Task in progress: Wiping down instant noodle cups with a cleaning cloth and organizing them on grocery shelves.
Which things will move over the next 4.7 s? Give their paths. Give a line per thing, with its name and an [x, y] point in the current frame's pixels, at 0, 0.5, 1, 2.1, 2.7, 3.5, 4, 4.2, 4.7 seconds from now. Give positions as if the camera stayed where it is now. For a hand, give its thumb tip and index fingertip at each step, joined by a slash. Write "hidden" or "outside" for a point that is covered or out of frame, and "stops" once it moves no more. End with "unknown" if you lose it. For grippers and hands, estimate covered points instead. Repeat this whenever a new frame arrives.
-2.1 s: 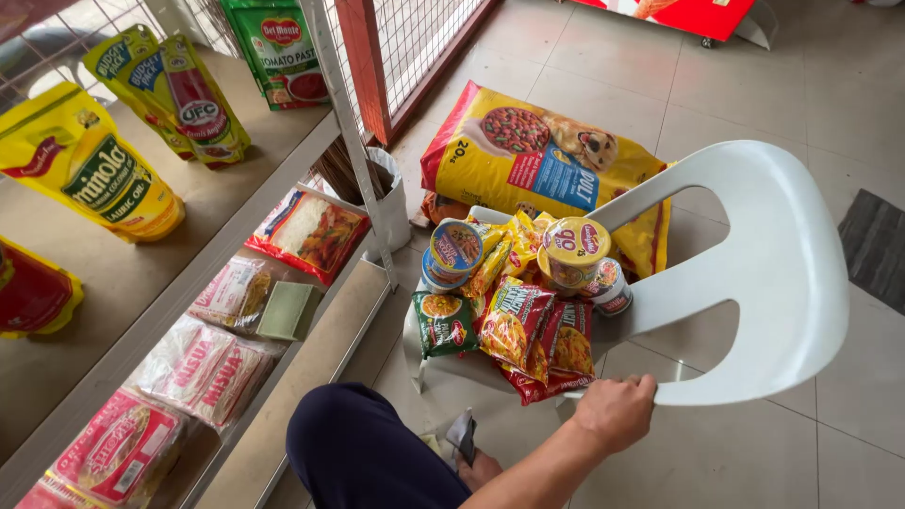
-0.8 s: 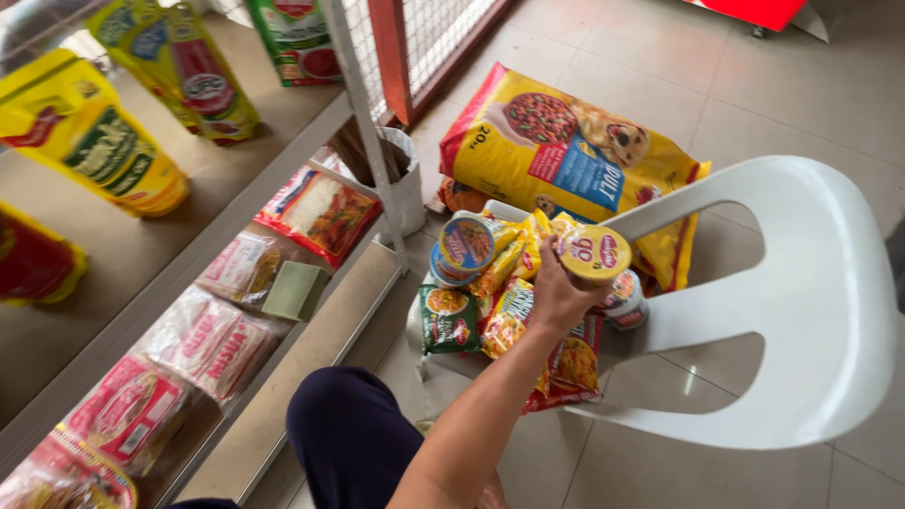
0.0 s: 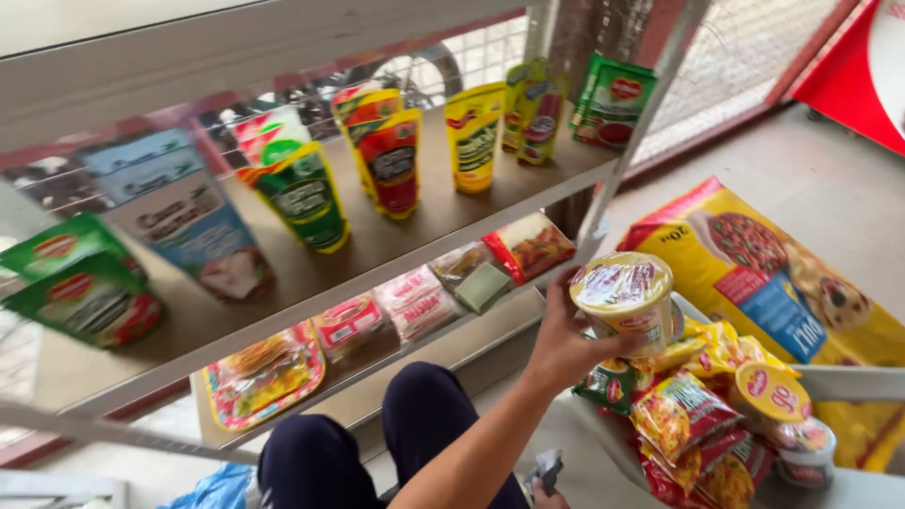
yellow instant noodle cup: [624, 303] [555, 340] [508, 320] [124, 485] [194, 425] [212, 402] [228, 406] [222, 418] [132, 142]
grey cleaning cloth: hidden [573, 413] [564, 405] outside outside outside outside outside [198, 335]
left hand: [641, 345]/[587, 271] [532, 349]/[535, 314] [488, 340]/[506, 295] outside/[134, 448] [128, 470]/[181, 376] [148, 452]/[211, 361] [166, 452]/[202, 365] [159, 454]/[194, 369] [28, 172]/[74, 103]

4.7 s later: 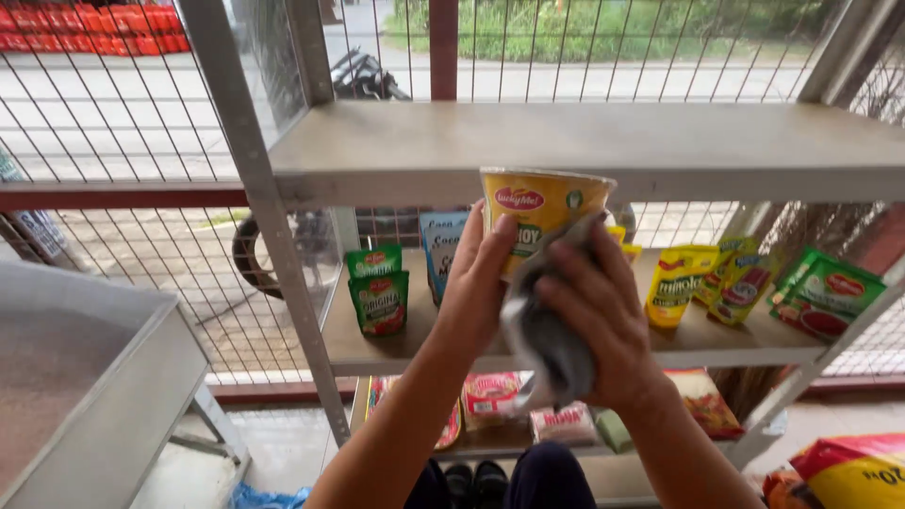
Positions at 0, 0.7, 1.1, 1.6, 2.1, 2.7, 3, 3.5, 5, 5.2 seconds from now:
yellow instant noodle cup: [539, 219] [520, 162] [497, 220] [668, 353] [688, 398] [748, 476] [742, 495] outside stops
grey cleaning cloth: [552, 314] [571, 199] [534, 268] outside outside outside outside outside outside outside
left hand: [499, 220]/[516, 196] [486, 160]/[506, 141] [470, 220]/[503, 199] [622, 347]/[658, 319] [650, 402]/[681, 370] [719, 461]/[740, 431] [716, 473]/[737, 449] [728, 490]/[751, 467] [713, 499]/[740, 493] outside/[747, 494]
right hand: [531, 337]/[555, 269] [536, 239]/[566, 159] [510, 300]/[528, 228] outside/[709, 439] outside/[734, 500] outside outside outside outside outside

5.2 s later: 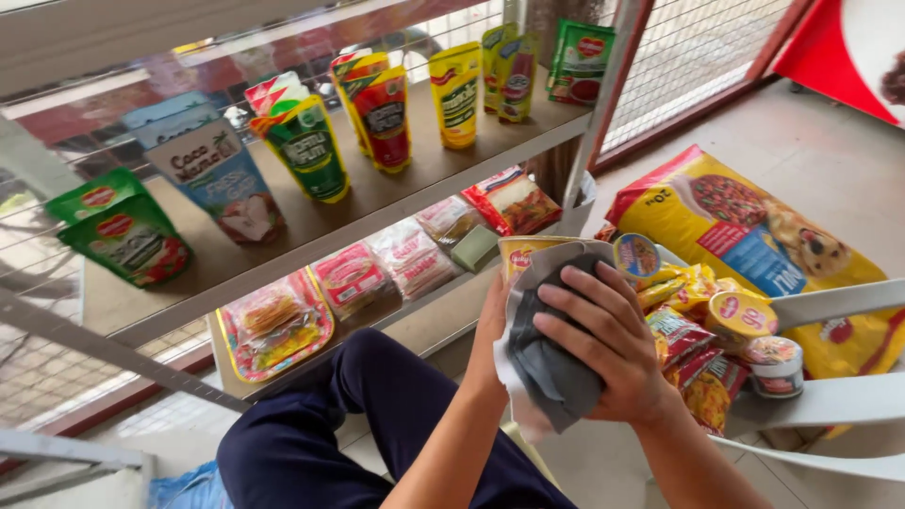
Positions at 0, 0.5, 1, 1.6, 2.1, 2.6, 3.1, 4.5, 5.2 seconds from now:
yellow instant noodle cup: [532, 269] [542, 264] [528, 265] [523, 264] [523, 272] [527, 264] [521, 257] [560, 267] [555, 299]
grey cleaning cloth: [552, 344] [561, 354] [548, 343] [536, 363] [549, 342] [540, 348] [531, 355] [635, 319] [804, 308]
left hand: [520, 282]/[530, 255] [516, 270]/[534, 252] [503, 276]/[520, 253] [492, 271]/[528, 261] [502, 276]/[527, 255] [498, 274]/[529, 257] [481, 266]/[531, 252] [553, 282]/[555, 254] [540, 321]/[559, 274]
right hand: [541, 362]/[545, 313] [554, 367]/[548, 325] [536, 365]/[538, 317] [532, 376]/[523, 332] [534, 367]/[537, 316] [528, 375]/[532, 317] [528, 373]/[522, 320] [641, 338]/[604, 311] [791, 297]/[799, 309]

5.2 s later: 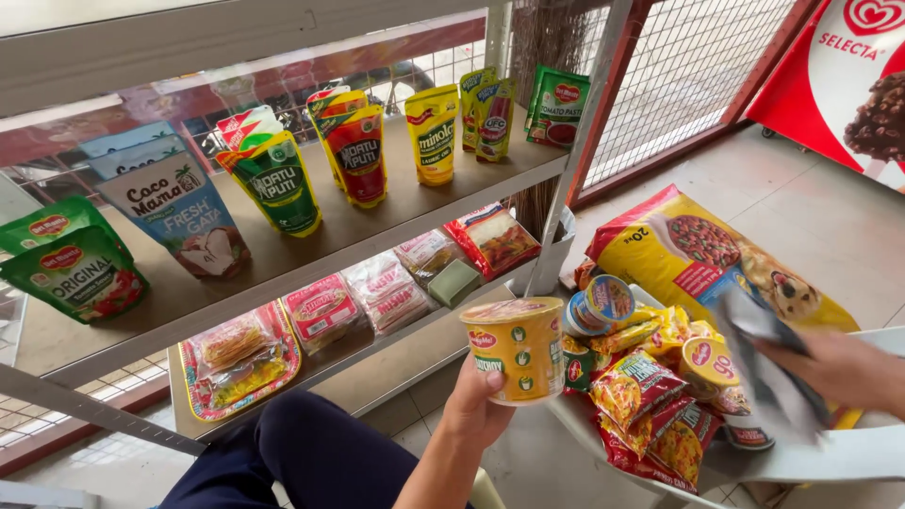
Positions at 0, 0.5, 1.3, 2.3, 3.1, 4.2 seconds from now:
yellow instant noodle cup: [515, 351] [503, 332] [486, 339] [524, 310] [523, 273] [541, 272]
grey cleaning cloth: [771, 361] [799, 461] [759, 419] [610, 367] [587, 349] [618, 302]
white plastic chair: [820, 455] [844, 455] [800, 497] stops
left hand: [497, 375]/[522, 323] [490, 363]/[509, 310] [472, 355]/[490, 322] [494, 316]/[533, 286] [492, 285]/[539, 274] [528, 269]/[565, 251]
right hand: [758, 349]/[766, 360] [800, 475]/[805, 480] [778, 460]/[742, 392] [623, 387]/[595, 323] [590, 375]/[570, 330] [615, 346]/[610, 270]

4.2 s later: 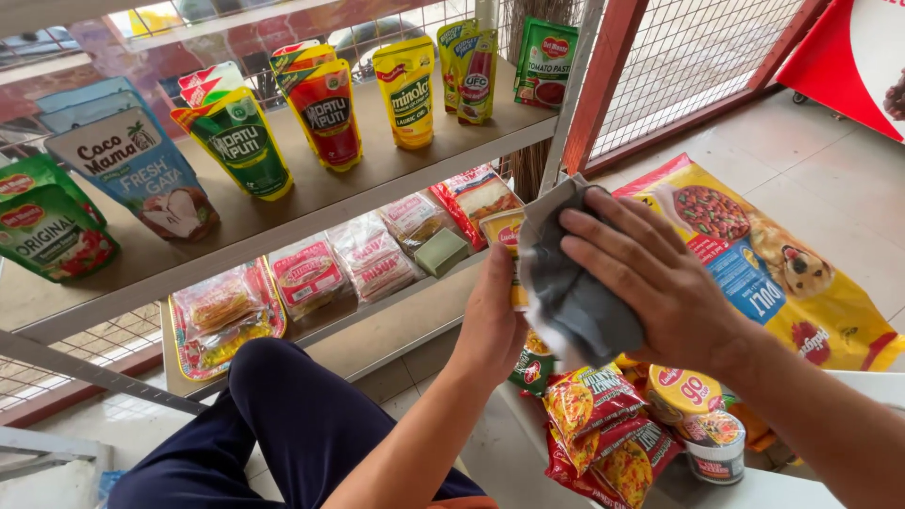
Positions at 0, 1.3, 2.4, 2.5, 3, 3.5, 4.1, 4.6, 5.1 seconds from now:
yellow instant noodle cup: [509, 247] [519, 264] [521, 255] [518, 263] [521, 268] [534, 265] [541, 265] [546, 263] [562, 290]
grey cleaning cloth: [577, 283] [587, 285] [561, 341] [570, 341] [576, 337] [597, 341] [581, 355] [580, 352] [609, 319]
left hand: [493, 245]/[537, 226] [504, 258]/[545, 244] [484, 258]/[541, 250] [488, 261]/[543, 255] [490, 278]/[539, 262] [578, 329]/[527, 227] [548, 322]/[522, 232] [563, 332]/[529, 237] [601, 351]/[568, 242]
right hand: [574, 330]/[566, 248] [573, 328]/[569, 258] [567, 370]/[531, 324] [569, 366]/[537, 320] [570, 362]/[548, 319] [579, 381]/[558, 296] [578, 371]/[542, 325] [596, 364]/[547, 330] [631, 349]/[584, 269]

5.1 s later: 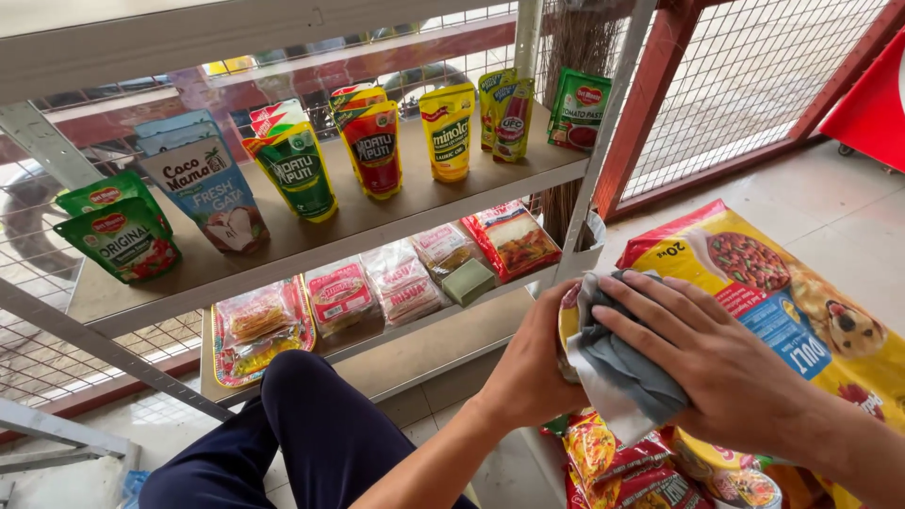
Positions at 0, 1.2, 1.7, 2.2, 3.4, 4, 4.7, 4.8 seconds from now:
yellow instant noodle cup: [577, 325] hidden [588, 295] hidden [568, 294] [559, 321] [557, 302] [563, 327]
grey cleaning cloth: [622, 356] [598, 367] [603, 393] [608, 347] [603, 366] [600, 322] [599, 354] [607, 325]
left hand: [614, 389]/[584, 279] [606, 380]/[578, 281] [596, 371]/[575, 286] [614, 381]/[584, 285] [603, 377]/[560, 274] stops
right hand: [645, 389]/[598, 305] [616, 398]/[573, 324] [611, 430]/[568, 364] [612, 392]/[586, 314] [609, 393]/[564, 326] [613, 351]/[585, 280] [607, 380]/[576, 319] [605, 356]/[587, 288]

